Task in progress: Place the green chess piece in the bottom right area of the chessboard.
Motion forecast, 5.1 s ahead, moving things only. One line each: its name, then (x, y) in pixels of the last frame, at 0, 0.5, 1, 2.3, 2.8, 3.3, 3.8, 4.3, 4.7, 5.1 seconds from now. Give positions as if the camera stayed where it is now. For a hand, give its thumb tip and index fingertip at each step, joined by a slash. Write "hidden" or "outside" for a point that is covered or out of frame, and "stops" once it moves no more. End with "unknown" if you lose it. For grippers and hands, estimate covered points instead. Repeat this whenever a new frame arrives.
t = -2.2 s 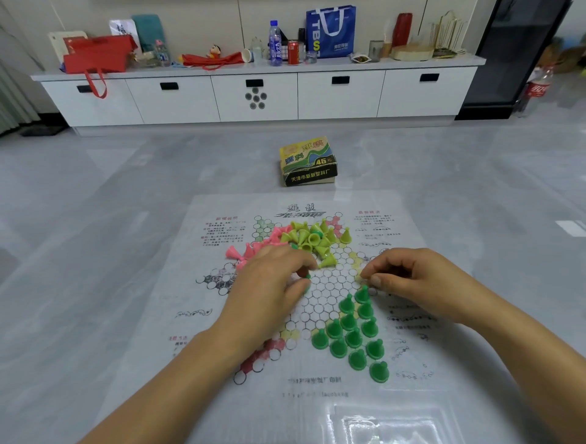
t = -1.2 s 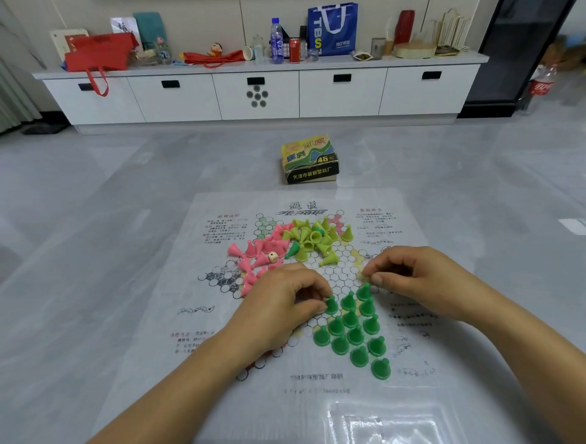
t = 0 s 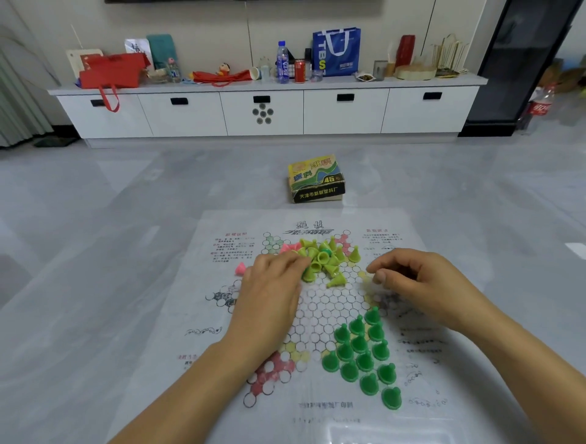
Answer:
dark green cone piece: (301, 269) (300, 268) hidden (325, 339) stops
dark green cone piece: (326, 251) (326, 246) (325, 241) (392, 300) (387, 297) (381, 294) (364, 280) (318, 293) (298, 317) (312, 350)
left hand: (300, 281)/(309, 253) (301, 273)/(302, 240) (300, 277)/(301, 273) (325, 336)/(330, 319) (330, 341)/(339, 310) (332, 343)/(338, 312) (316, 310)/(323, 295) (327, 300)/(325, 289) (306, 326)/(306, 316) (318, 348)/(324, 320)
right hand: (372, 272)/(365, 270) (320, 243)/(311, 239) (330, 236)/(328, 231) (394, 301)/(388, 293) (388, 295)/(384, 287) (381, 288)/(381, 287) (363, 280)/(364, 275) (327, 286)/(322, 279) (367, 281)/(364, 280) (373, 289)/(368, 289)

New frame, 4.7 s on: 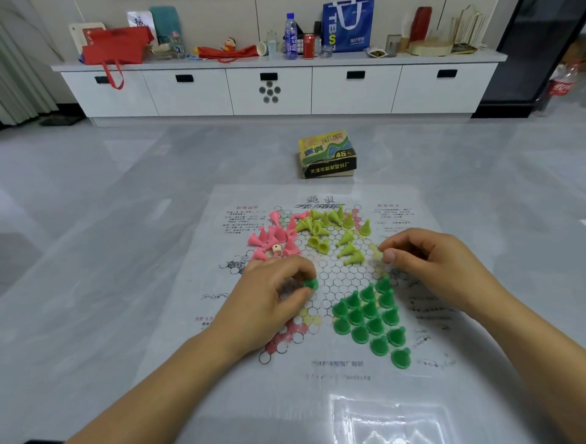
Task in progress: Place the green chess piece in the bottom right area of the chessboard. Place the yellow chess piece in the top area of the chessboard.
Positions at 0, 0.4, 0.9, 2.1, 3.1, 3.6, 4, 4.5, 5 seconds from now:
dark green cone piece: (311, 285) (325, 315) (326, 314) (325, 318) (325, 318) (325, 318) hidden hidden hidden
yellow-green cone piece: hidden hidden hidden (382, 235) (382, 235) (385, 220) (360, 186) (358, 198) (359, 201)
yellow-green cone piece: hidden hidden hidden hidden (311, 181) (307, 191) (304, 198) (307, 185) (335, 198)
pile of yellow-green cone pieces: (330, 229) (330, 229) (330, 229) (341, 216) (309, 216) (301, 206) stops
pile of pink cone pieces: (275, 240) (275, 240) (275, 240) (289, 194) (250, 207) (261, 187) stops
left hand: (320, 291)/(319, 282) (332, 311)/(338, 286) (331, 317)/(336, 287) (353, 233)/(336, 193) (322, 219)/(315, 198) (308, 186)/(311, 176) (305, 192)/(306, 188) (310, 188)/(312, 184) (339, 197)/(338, 195)
right hand: (380, 251)/(377, 249) (385, 259)/(380, 259) (382, 261)/(379, 259) (405, 231)/(401, 227) (384, 239)/(370, 217) (376, 234)/(385, 232) (360, 188)/(356, 187) (357, 199)/(355, 195) (375, 195)/(362, 186)

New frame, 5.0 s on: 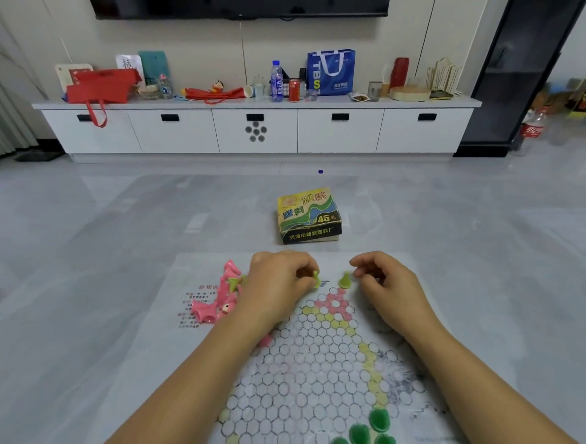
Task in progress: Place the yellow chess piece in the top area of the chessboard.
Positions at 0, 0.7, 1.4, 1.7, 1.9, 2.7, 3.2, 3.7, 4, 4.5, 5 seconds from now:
yellow-green cone piece: (316, 279) (324, 295) (363, 298) (359, 299) (355, 296) (353, 295) stops
yellow-green cone piece: hidden (272, 277) (276, 276) (282, 271) (310, 276) (331, 289) stops
left hand: (321, 276)/(320, 272) (248, 249)/(255, 240) (280, 271)/(280, 260) (281, 265)/(286, 259) (313, 269)/(318, 262) (330, 281)/(330, 273) (334, 279)/(334, 266) (336, 275)/(336, 265) (329, 270)/(330, 262) (265, 255)/(269, 252) (277, 269)/(275, 262)
right hand: (364, 271)/(348, 261) (330, 295)/(326, 286) (363, 286)/(362, 288) (355, 298)/(360, 290) (352, 300)/(361, 294) (348, 300)/(357, 293) (347, 300)/(356, 293) (343, 299)/(356, 294) (344, 299)/(355, 291) (354, 291)/(361, 280) (354, 276)/(360, 272)

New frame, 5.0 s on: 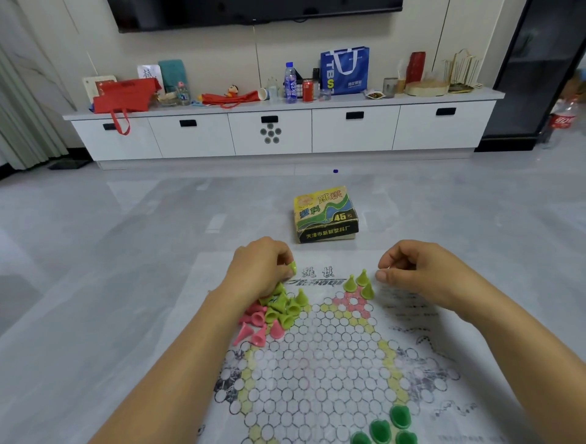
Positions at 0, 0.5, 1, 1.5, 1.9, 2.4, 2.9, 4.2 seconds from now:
yellow-green cone piece: (292, 267) (338, 263) (399, 258) (372, 307) stops
yellow-green cone piece: (301, 298) (301, 298) (301, 298) (303, 298) (321, 289) (335, 290) stops
left hand: (294, 267)/(293, 260) (362, 283)/(362, 276) (294, 263)/(301, 263) (315, 295)/(302, 284) (329, 279)/(324, 271) (338, 278)/(334, 272) (340, 281)/(339, 271) (336, 277)/(338, 274)
right hand: (371, 273)/(377, 270) (352, 280)/(354, 273) (390, 258)/(395, 255) (370, 306)/(374, 300) stops

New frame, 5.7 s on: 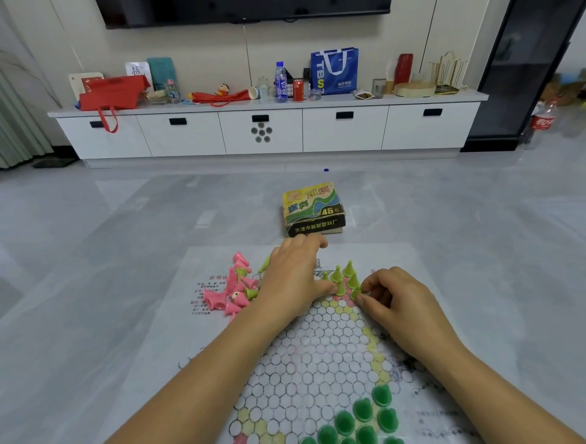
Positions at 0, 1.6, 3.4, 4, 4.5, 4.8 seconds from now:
yellow-green cone piece: hidden hidden (369, 282) (361, 301) hidden hidden
left hand: (343, 278)/(331, 234) (273, 255)/(270, 252) (302, 251)/(298, 233) (318, 287)/(307, 281) (330, 306)/(331, 293) (324, 298)/(328, 292)
right hand: (355, 294)/(360, 291) (377, 286)/(365, 285) (363, 283)/(364, 279) (354, 307)/(365, 304) stops

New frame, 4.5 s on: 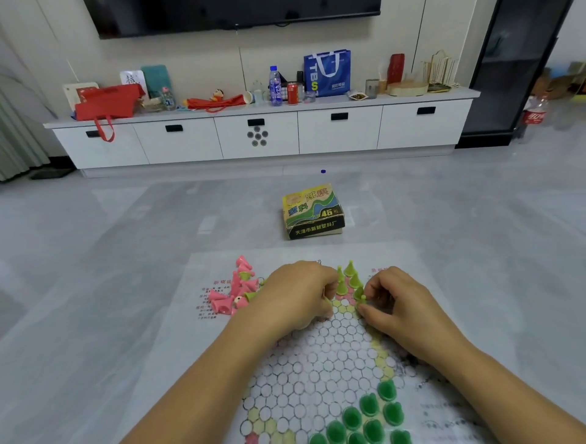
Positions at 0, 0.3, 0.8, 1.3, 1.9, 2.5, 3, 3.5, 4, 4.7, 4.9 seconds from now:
yellow-green cone piece: hidden (330, 307) (351, 308) (348, 306) (343, 299) stops
yellow-green cone piece: hidden (267, 273) (267, 273) (267, 273) (266, 273) (266, 272) (294, 266) (317, 294) (317, 292) stops
left hand: (333, 306)/(334, 292) (327, 298)/(330, 292) (349, 297)/(350, 293) (356, 304)/(329, 262) (346, 292)/(320, 250) (273, 252)/(266, 245) (302, 261)/(297, 251) (314, 292)/(313, 283) (324, 288)/(314, 282) (244, 264)/(248, 261) (248, 276)/(251, 271)
right hand: (356, 305)/(370, 303) (356, 305)/(368, 302) (357, 305)/(369, 302) (357, 304)/(369, 302) (357, 303)/(369, 301) (368, 299)/(372, 295) (369, 296)/(368, 292) stops

